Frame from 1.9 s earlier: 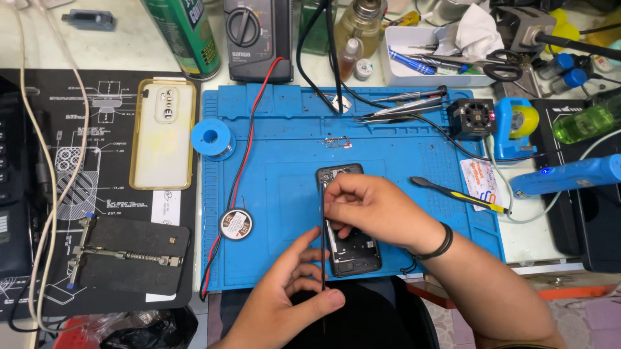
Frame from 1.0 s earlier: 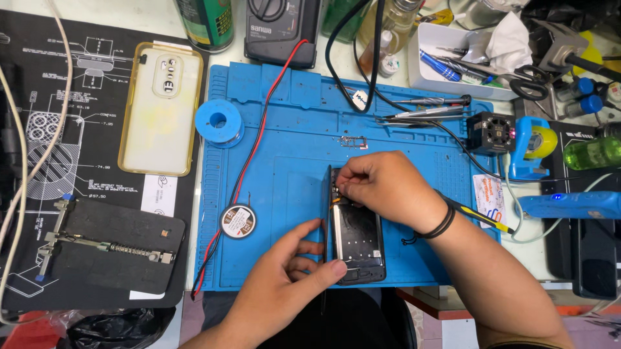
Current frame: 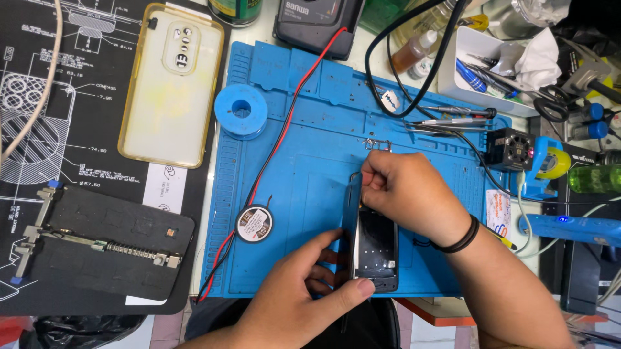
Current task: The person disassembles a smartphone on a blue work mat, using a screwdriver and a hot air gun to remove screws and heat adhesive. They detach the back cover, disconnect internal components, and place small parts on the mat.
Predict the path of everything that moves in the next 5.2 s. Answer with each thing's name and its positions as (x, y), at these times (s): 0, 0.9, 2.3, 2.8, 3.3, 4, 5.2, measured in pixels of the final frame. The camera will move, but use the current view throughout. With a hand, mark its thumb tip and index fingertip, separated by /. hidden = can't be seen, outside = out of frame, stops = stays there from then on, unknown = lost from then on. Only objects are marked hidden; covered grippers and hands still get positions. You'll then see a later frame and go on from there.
dark phone back cover: (349, 233) (351, 234) (317, 228) (324, 223) stops
left hand: (368, 290)/(344, 234) (368, 295)/(345, 237) (310, 278)/(295, 235) (333, 286)/(318, 240) (330, 280)/(323, 249) (327, 280)/(317, 248) (316, 278)/(297, 248)
right hand: (364, 195)/(367, 184) (363, 194)/(370, 187) (434, 234)/(437, 221) (350, 180)/(350, 165) (176, 10)/outside (267, 80)/(230, 77) (393, 173)/(385, 165)

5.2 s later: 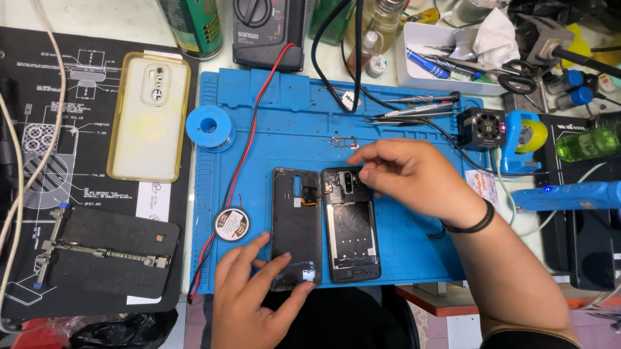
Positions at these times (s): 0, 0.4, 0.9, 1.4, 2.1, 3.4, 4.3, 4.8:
left hand: (307, 287)/(284, 259) (310, 289)/(289, 259) (312, 290)/(292, 259) (314, 292)/(293, 262) (311, 290)/(291, 260) (309, 290)/(290, 261) (291, 180)/(277, 99) (296, 185)/(287, 98)
right hand: (365, 175)/(357, 169) (339, 182)/(334, 177) (336, 187)/(332, 184) (332, 181)/(331, 181) (335, 187)/(338, 177) (334, 189)/(336, 181) (312, 180)/(313, 172) (303, 182)/(310, 172)

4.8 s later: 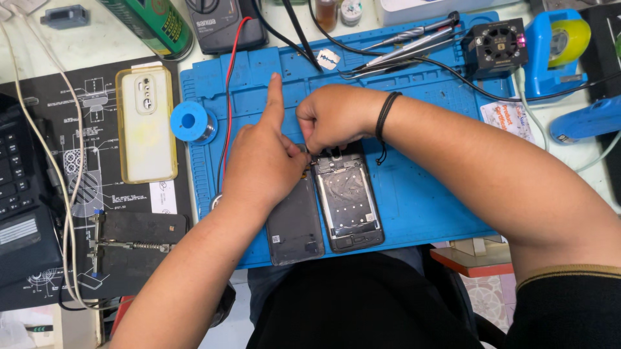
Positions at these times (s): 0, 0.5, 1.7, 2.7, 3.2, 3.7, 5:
left hand: (302, 160)/(272, 73) (310, 160)/(288, 78) (309, 256)/(292, 239) (323, 259)/(301, 247) (327, 255)/(305, 239) (333, 244)/(312, 224) (333, 244)/(310, 225)
right hand: (312, 155)/(318, 143) (309, 156)/(319, 143) (352, 168)/(340, 158) (345, 172)/(347, 165) (353, 144)/(345, 140) (354, 165)/(350, 159) (352, 167)/(349, 163)

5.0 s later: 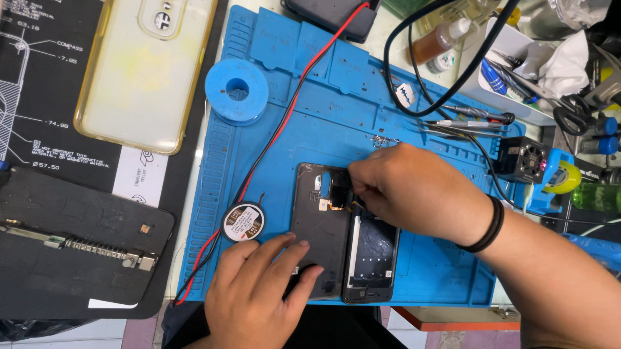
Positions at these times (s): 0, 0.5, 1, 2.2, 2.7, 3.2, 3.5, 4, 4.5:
silver precision screwdriver with black cap: (478, 113) (478, 113) (478, 113) (478, 113) (478, 113) (484, 106) (487, 102) (405, 169) (403, 249)
left hand: (315, 270)/(300, 244) (311, 264)/(295, 234) (310, 262)/(292, 233) (212, 248)/(211, 258) (264, 248)/(242, 274) (278, 254)/(260, 272) (278, 257)/(260, 273) (283, 257)/(262, 268) (316, 235)/(286, 175)
right hand: (365, 198)/(365, 193) (351, 196)/(370, 182) (353, 192)/(374, 177) (457, 273)/(452, 274) (470, 122)/(462, 104) (460, 102)/(449, 94) (474, 113)/(482, 100) (388, 175)/(393, 161) (386, 252)/(389, 227)

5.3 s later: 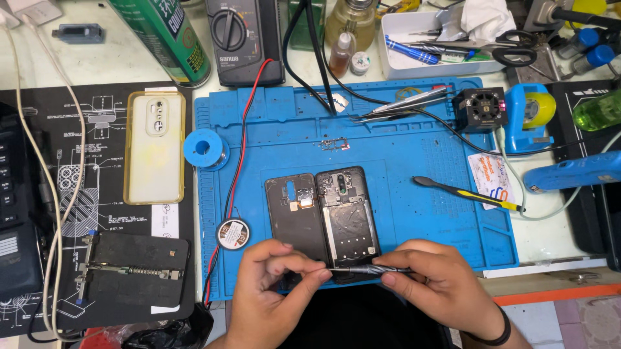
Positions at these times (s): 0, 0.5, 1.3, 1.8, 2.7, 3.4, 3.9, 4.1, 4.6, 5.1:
silver precision screwdriver with black cap: (378, 269) (376, 270) (374, 276) (394, 216) hidden (359, 198) (405, 211) (442, 205) (404, 212) (404, 212)
left hand: (320, 276)/(287, 247) (319, 280)/(292, 249) (324, 292)/(307, 267) (315, 275)/(278, 239) (312, 266)/(287, 247) (322, 249)/(286, 199) (318, 254)/(280, 210) (313, 265)/(283, 228) (355, 268)/(321, 223) (363, 278)/(318, 236)
right hand: (386, 280)/(381, 264) (385, 280)/(380, 263) (388, 282)/(379, 269) (418, 230)/(414, 214) (356, 183)/(357, 171) (399, 191)/(396, 181) (439, 211)/(435, 197) (461, 217)/(466, 205) (401, 240)/(399, 226) (368, 254)/(357, 237)

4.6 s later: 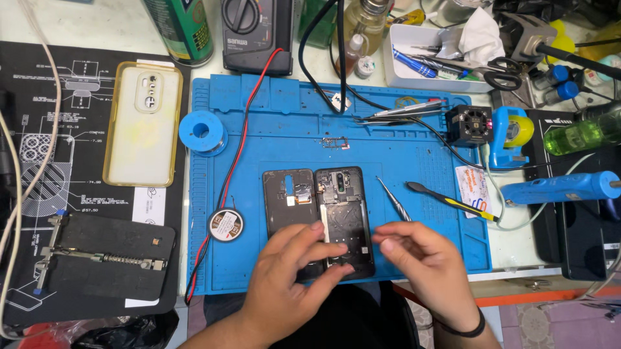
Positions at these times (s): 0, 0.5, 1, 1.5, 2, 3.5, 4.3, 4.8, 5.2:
silver precision screwdriver with black cap: (399, 207) (399, 207) (399, 207) (399, 207) (399, 207) (402, 210) (357, 271) (366, 296) (408, 229)
left hand: (344, 267)/(318, 220) (352, 278)/(317, 233) (308, 250)/(275, 214) (310, 251)/(282, 217) (309, 251)/(281, 217) (306, 255)/(293, 241) (321, 258)/(327, 256) (326, 305)/(325, 299) (293, 256)/(279, 251)
right hand: (386, 243)/(384, 230) (355, 254)/(344, 237) (335, 178)/(328, 173) (334, 183)/(334, 177) (334, 184)/(332, 179) (404, 224)/(411, 213) (357, 284)/(352, 262) (376, 295)/(367, 290) (417, 244)/(412, 223)

